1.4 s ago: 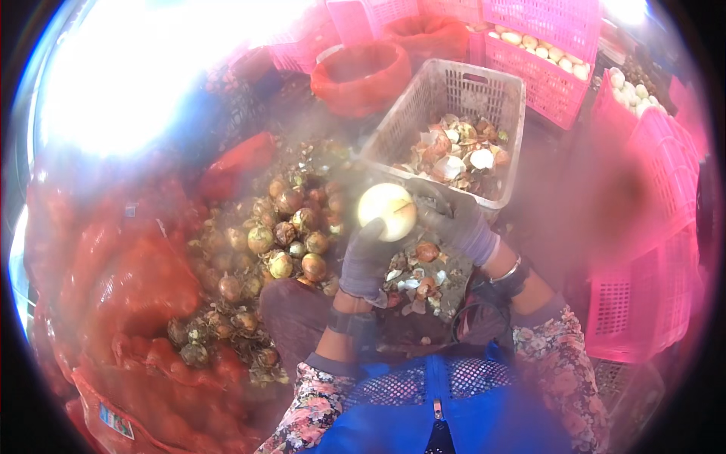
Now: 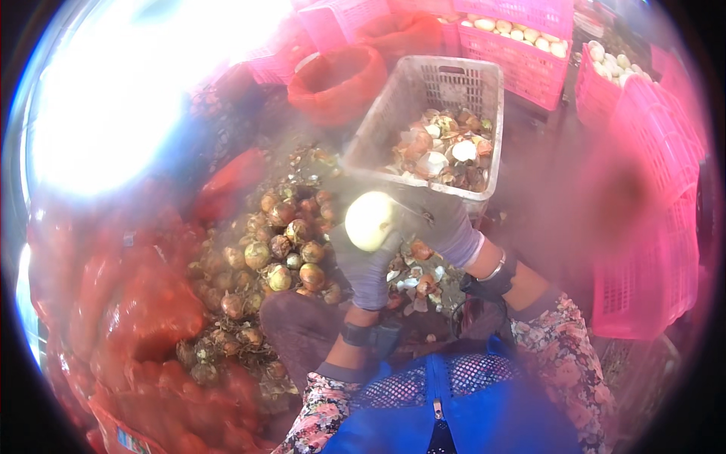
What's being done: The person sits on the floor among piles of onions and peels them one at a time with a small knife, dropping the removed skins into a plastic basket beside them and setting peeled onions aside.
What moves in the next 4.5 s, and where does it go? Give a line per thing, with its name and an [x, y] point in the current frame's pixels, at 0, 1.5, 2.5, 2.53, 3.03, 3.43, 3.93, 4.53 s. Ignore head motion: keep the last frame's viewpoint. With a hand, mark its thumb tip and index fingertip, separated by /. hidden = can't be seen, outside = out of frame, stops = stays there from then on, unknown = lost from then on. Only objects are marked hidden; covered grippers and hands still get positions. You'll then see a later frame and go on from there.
pale peeled onion: [372, 221] [385, 222] [313, 74] [323, 79] hidden hidden hidden hidden
large brown onion: [312, 277] [312, 277] [312, 277] [312, 277] [330, 284] [338, 287] [330, 211] [388, 224]
small knife: [413, 211] hidden [426, 206] [428, 210] [424, 203] [420, 197] [415, 190] [433, 199]
left hand: [396, 232]/[364, 220] [389, 244]/[363, 213] [302, 131]/[310, 125] [303, 150]/[305, 144] [335, 273]/[317, 273] [343, 287]/[322, 278] [340, 226]/[339, 194] [416, 257]/[385, 201]
right hand: [400, 218]/[392, 188] [391, 198]/[384, 179] [440, 217]/[407, 200] [440, 226]/[404, 208] [445, 288]/[422, 275] [438, 283]/[423, 268] [419, 204]/[403, 212] [424, 205]/[410, 218]

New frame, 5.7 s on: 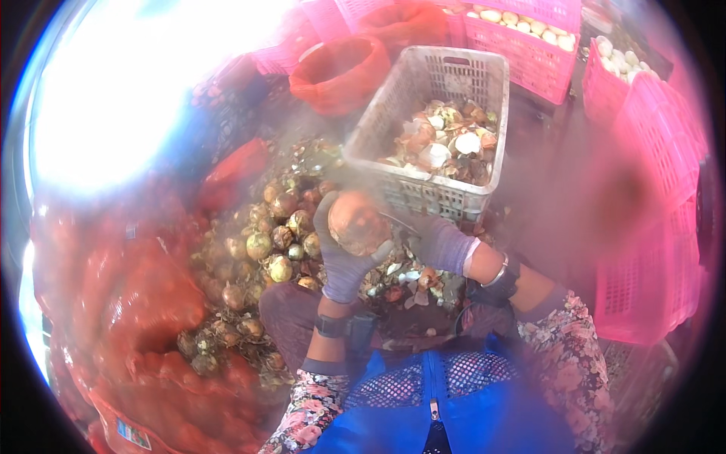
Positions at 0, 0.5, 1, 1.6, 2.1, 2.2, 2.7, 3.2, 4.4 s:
large brown onion: [357, 222] [365, 227] [371, 233] [374, 232] [375, 233] [373, 233] [371, 234] [385, 228] [367, 219]
small knife: [402, 225] [400, 228] [403, 231] hidden hidden hidden [414, 208] [440, 171] [409, 214]
left hand: [393, 246]/[332, 195] [388, 243]/[350, 203] [391, 245]/[358, 207] [368, 239]/[373, 210] [380, 237]/[363, 209] [367, 234]/[369, 212] [337, 241]/[372, 214] [393, 239]/[387, 212] [393, 239]/[360, 199]
right hand: [411, 240]/[386, 208] [414, 241]/[390, 204] [412, 240]/[399, 217] [409, 218]/[385, 197] [409, 214]/[391, 195] [408, 209]/[390, 193] [404, 233]/[387, 204] [408, 212]/[407, 199] [399, 226]/[392, 197]

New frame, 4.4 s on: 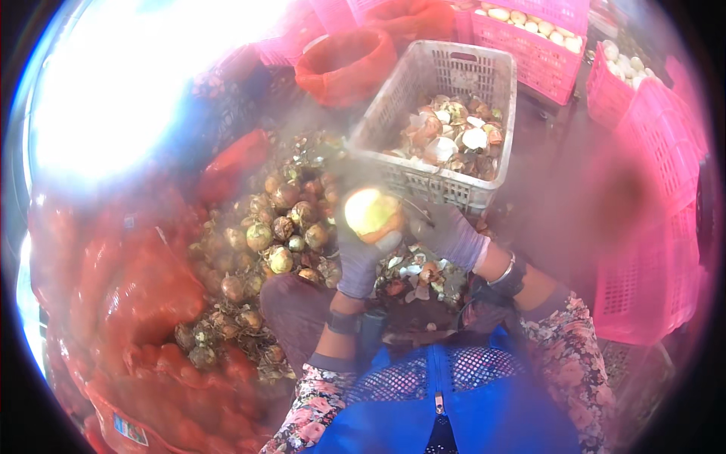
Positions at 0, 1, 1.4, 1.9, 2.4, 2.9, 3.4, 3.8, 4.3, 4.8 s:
large brown onion: [373, 215] [384, 227] [384, 229] [400, 255] [405, 236] [397, 233] [410, 234] [386, 221] [399, 230] [397, 234]
small knife: [416, 210] hidden hidden [446, 226] [475, 179] [402, 233] [429, 190] [413, 206] [414, 212] [428, 192]
left hand: [400, 235]/[366, 194] [391, 240]/[389, 208] [350, 238]/[385, 198] [360, 260]/[411, 224] [393, 247]/[411, 221] [396, 239]/[394, 213] [423, 256]/[396, 210] [406, 232]/[374, 209] [408, 243]/[387, 210] [413, 246]/[390, 216]
right hand: [406, 222]/[399, 192] [403, 223]/[390, 194] [392, 205]/[386, 193] [419, 248]/[405, 216] [447, 183]/[452, 165] [425, 230]/[398, 199] [427, 229]/[415, 203] [413, 230]/[402, 205] [414, 219]/[405, 202] [418, 215]/[410, 189]

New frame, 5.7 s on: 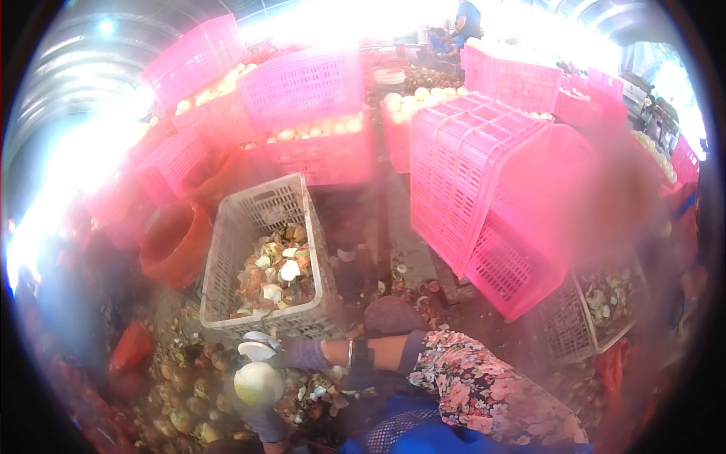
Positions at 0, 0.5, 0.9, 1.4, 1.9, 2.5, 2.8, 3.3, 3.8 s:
large brown onion: [259, 384] [260, 384] [268, 382] [223, 376] [203, 391] [234, 379] [261, 387] [272, 384] [247, 384]
small knife: [261, 340] [256, 356] [265, 350] [275, 336] [262, 342] [243, 349] [257, 365] [263, 362] [261, 348]
left hand: [262, 388]/[239, 375] [282, 385]/[252, 375] [283, 382]/[256, 372] [224, 386]/[220, 371] [189, 407]/[199, 376] [249, 390]/[217, 373] [278, 395]/[253, 380] [291, 391]/[263, 380] [266, 393]/[235, 376]
right hand: [271, 365]/[250, 350] [265, 370]/[238, 357] [273, 363]/[258, 349] [276, 362]/[272, 357] [299, 304]/[289, 291] [240, 375]/[227, 358] [273, 384]/[246, 366] [287, 380]/[253, 367] [281, 366]/[244, 344]

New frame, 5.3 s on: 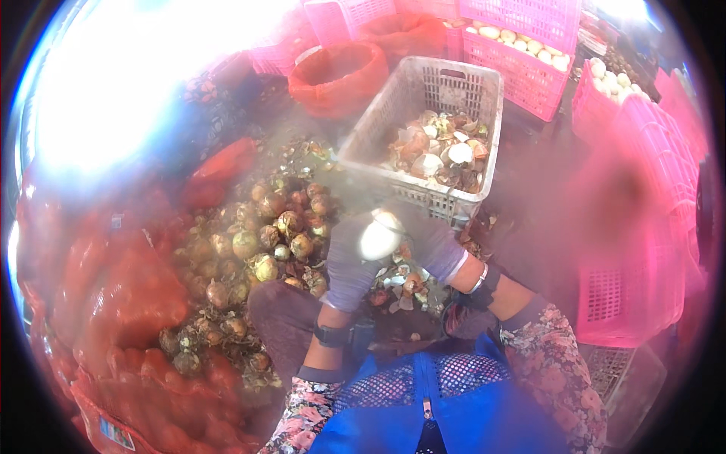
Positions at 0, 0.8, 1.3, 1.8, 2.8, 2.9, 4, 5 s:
large brown onion: [380, 236] [378, 236] [358, 220] [309, 64] hidden hidden hidden hidden
brown onion: [302, 245] [302, 245] [302, 245] [302, 248] [303, 251] [305, 250] [374, 215] [387, 218]
small knife: [397, 228] [431, 201] [450, 185] [438, 200] [414, 250] [414, 247] [415, 216] [405, 220]
left hand: [389, 250]/[366, 218] [394, 254]/[362, 220] [363, 242]/[358, 218] [277, 111]/[286, 101] [324, 243]/[296, 244] [325, 244]/[298, 245] [388, 234]/[366, 189] [402, 238]/[375, 194]
right hand: [403, 229]/[386, 208] [396, 233]/[392, 224] [449, 161]/[441, 157] [456, 171]/[450, 158] [411, 263]/[403, 254] [410, 260]/[401, 249] [409, 234]/[395, 212] [404, 252]/[389, 219]

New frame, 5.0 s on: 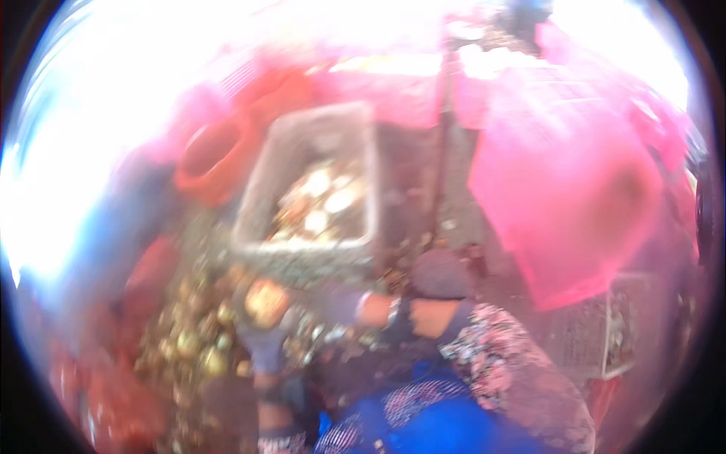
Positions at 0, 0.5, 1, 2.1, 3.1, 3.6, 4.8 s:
brown onion: [267, 302] [272, 309] [273, 312] [296, 319] [274, 304] [277, 312] [258, 306]
small knife: [301, 287] [301, 288] hidden [314, 284] [346, 263] [304, 280] [292, 299]
left hand: [292, 311]/[253, 282] [283, 313]/[258, 292] [273, 328]/[255, 308] [278, 317]/[287, 295] [253, 308]/[274, 284] [241, 313]/[269, 289] [281, 311]/[245, 287]
right hand: [316, 313]/[291, 288] [328, 317]/[294, 286] [311, 297]/[288, 280] [301, 305]/[290, 287] [325, 226]/[320, 228] [299, 296]/[282, 274] [307, 304]/[283, 284]

